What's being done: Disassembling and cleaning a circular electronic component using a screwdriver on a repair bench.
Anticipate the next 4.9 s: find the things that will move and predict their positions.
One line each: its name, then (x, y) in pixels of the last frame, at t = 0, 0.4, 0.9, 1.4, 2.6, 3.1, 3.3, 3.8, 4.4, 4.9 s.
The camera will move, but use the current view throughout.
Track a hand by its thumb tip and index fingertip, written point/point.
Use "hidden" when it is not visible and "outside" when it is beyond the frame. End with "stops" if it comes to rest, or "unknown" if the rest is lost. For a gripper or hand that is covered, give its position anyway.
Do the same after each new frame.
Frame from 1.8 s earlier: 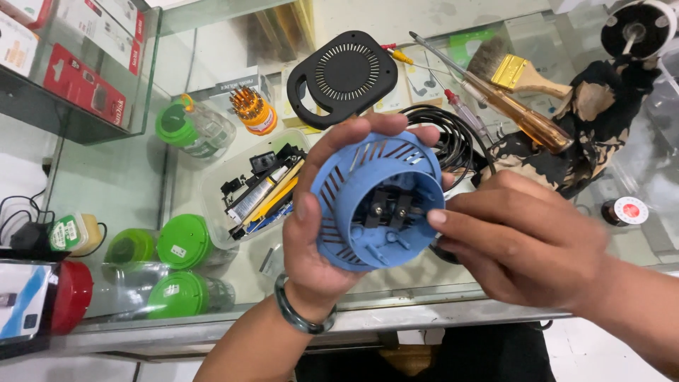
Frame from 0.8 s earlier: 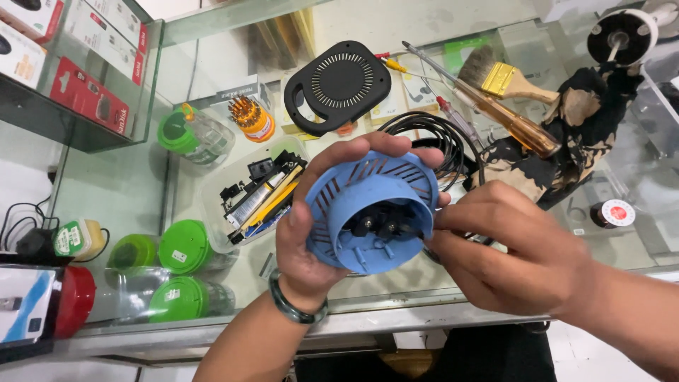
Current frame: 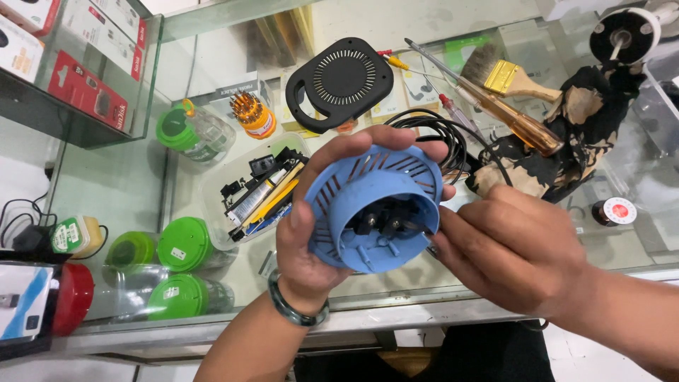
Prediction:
round blue vented plastic housing: (375, 209) (380, 196) (384, 205) (381, 194) (416, 188) (415, 196) (414, 199) (414, 194) (417, 194) (419, 196)
coiled black power cord: (438, 138) (447, 136) (443, 132) (449, 137) (418, 127) stops
left hand: (301, 207)/(369, 145) (308, 174)/(378, 124) (313, 184)/(389, 144) (312, 179)/(377, 128) (415, 178)/(422, 155) (415, 173)/(419, 161) (415, 178)/(419, 161) (418, 185)/(411, 173) (425, 187)/(424, 179) (426, 189)/(419, 181)
right hand: (434, 233)/(440, 215) (425, 247)/(433, 229) (426, 258)/(444, 236) (414, 262)/(438, 218) (435, 152)/(438, 171) (432, 151)/(431, 149) (425, 172)/(427, 159) (441, 183)/(433, 172) (446, 180)/(439, 177) (445, 188)/(441, 182)

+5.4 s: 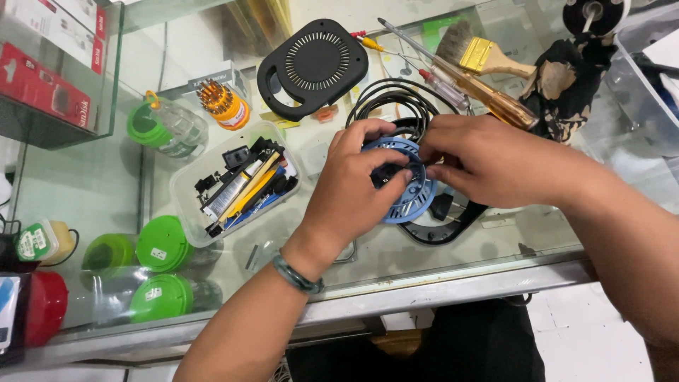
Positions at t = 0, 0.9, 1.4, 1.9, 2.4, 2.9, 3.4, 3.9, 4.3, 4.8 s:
round blue vented plastic housing: (401, 179) (406, 190) (405, 186) (412, 185) (382, 148) (385, 156) (387, 153) (387, 153) (381, 152) (381, 150)
coiled black power cord: (393, 103) (390, 108) (387, 105) (391, 104) (394, 91) (393, 91) (399, 93) (405, 92) stops
left hand: (407, 171)/(408, 162) (413, 174)/(406, 173) (408, 176)/(410, 172) (438, 231)/(407, 166) (413, 167)/(401, 120) (422, 194)/(420, 153) (417, 175)/(423, 148) (421, 178)/(421, 140) (415, 175)/(411, 136) (416, 178)/(391, 111)
right hand: (430, 172)/(428, 168) (427, 152)/(432, 167) (441, 162)/(429, 166) (447, 154)/(439, 165) (438, 147)/(452, 153) (459, 147)/(470, 157) (441, 151)/(451, 141) (445, 144)/(444, 137) (436, 142)/(441, 140) (442, 144)/(443, 148)

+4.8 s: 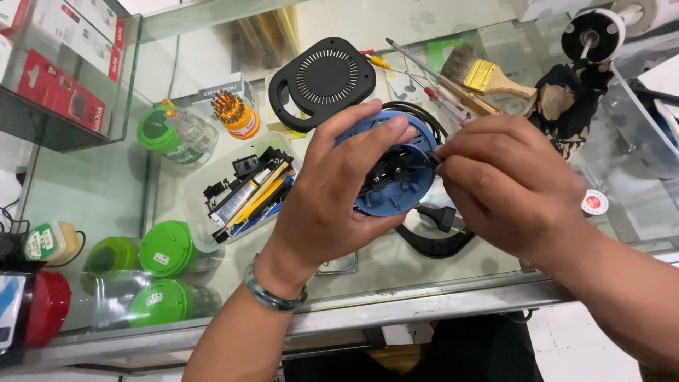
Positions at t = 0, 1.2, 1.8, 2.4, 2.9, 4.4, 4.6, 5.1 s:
round blue vented plastic housing: (388, 166) (395, 171) (395, 173) (399, 176) (402, 175) (395, 174) (393, 171) (402, 174)
coiled black power cord: (412, 109) (403, 113) (401, 117) (399, 117) (393, 114) (402, 114) stops
left hand: (421, 193)/(400, 130) (421, 198)/(419, 163) (418, 200)/(416, 158) (424, 200)/(421, 162) (429, 206)/(423, 164) (426, 196)/(415, 158) (425, 191)/(415, 155) (434, 203)/(424, 156)
right hand: (447, 162)/(447, 166) (459, 166)/(442, 174) (443, 161)/(434, 160) (444, 171)/(437, 172) (452, 179)/(454, 168) (451, 154)/(453, 172) (441, 157)/(451, 166) (449, 171)/(458, 170)

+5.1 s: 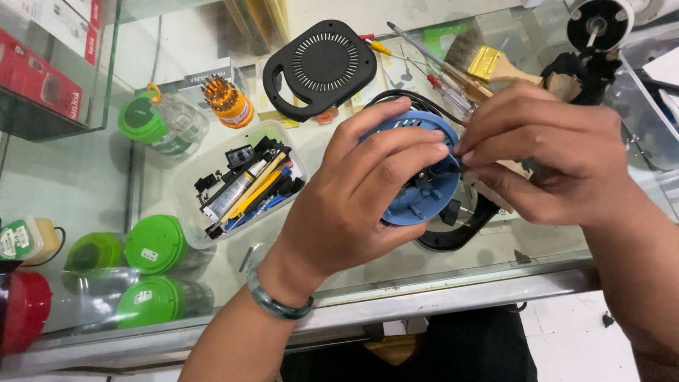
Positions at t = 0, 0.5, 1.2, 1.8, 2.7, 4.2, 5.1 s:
left hand: (442, 198)/(439, 150) (436, 196)/(428, 149) (435, 194)/(433, 154) (433, 188)/(436, 149) (436, 191)/(439, 156) (437, 189)/(438, 146) (435, 182)/(436, 141)
right hand: (461, 165)/(470, 164) (450, 165)/(457, 165) (456, 165)/(461, 167) (458, 155)/(454, 156) (453, 168)/(458, 151) (466, 155)/(450, 166) (467, 152)/(456, 157)

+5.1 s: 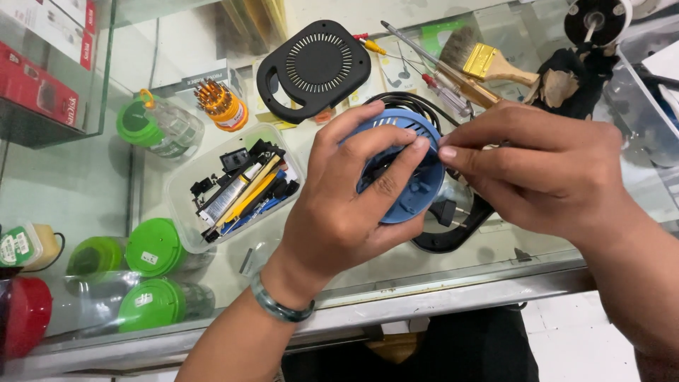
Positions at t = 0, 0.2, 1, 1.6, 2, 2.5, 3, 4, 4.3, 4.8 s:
round blue vented plastic housing: (399, 166) (402, 169) (414, 184) (405, 180) (406, 178) (404, 175) (401, 172) (399, 170) (396, 165) (402, 166)
left hand: (427, 185)/(426, 146) (431, 190)/(426, 148) (444, 212)/(438, 168) (437, 207)/(436, 164) (438, 205)/(439, 164) (434, 203)/(436, 156) (432, 199)/(435, 155) (432, 196)/(429, 155) (429, 194)/(428, 147) (414, 170)/(407, 146)
right hand: (457, 156)/(447, 160) (459, 160)/(454, 165) (463, 191)/(472, 184) (463, 188)/(462, 173) (463, 185)/(464, 172) (455, 187)/(460, 169) (465, 179)/(462, 163) (463, 172)/(459, 166) (457, 179)/(464, 151) (419, 147)/(427, 145)

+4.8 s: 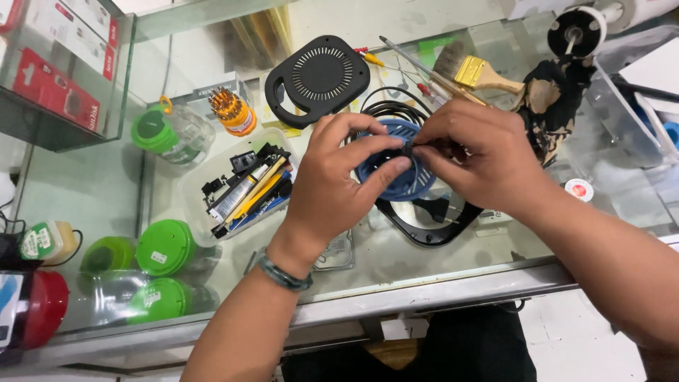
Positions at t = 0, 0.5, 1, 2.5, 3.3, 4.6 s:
round blue vented plastic housing: (397, 162) (406, 186) (405, 185) (401, 191) (399, 180) (403, 171)
coiled black power cord: (395, 109) (389, 116) (385, 117) (393, 111) (386, 111) (381, 110)
left hand: (408, 165)/(401, 144) (396, 164)/(400, 135) (391, 156)/(400, 142) (397, 142)/(392, 142) (394, 138)/(382, 142) (380, 147)/(379, 136)
right hand: (412, 146)/(419, 144) (412, 147)/(414, 143) (412, 143)/(409, 144) (399, 156)/(398, 148) (393, 153)/(401, 143) (405, 148)/(410, 138)

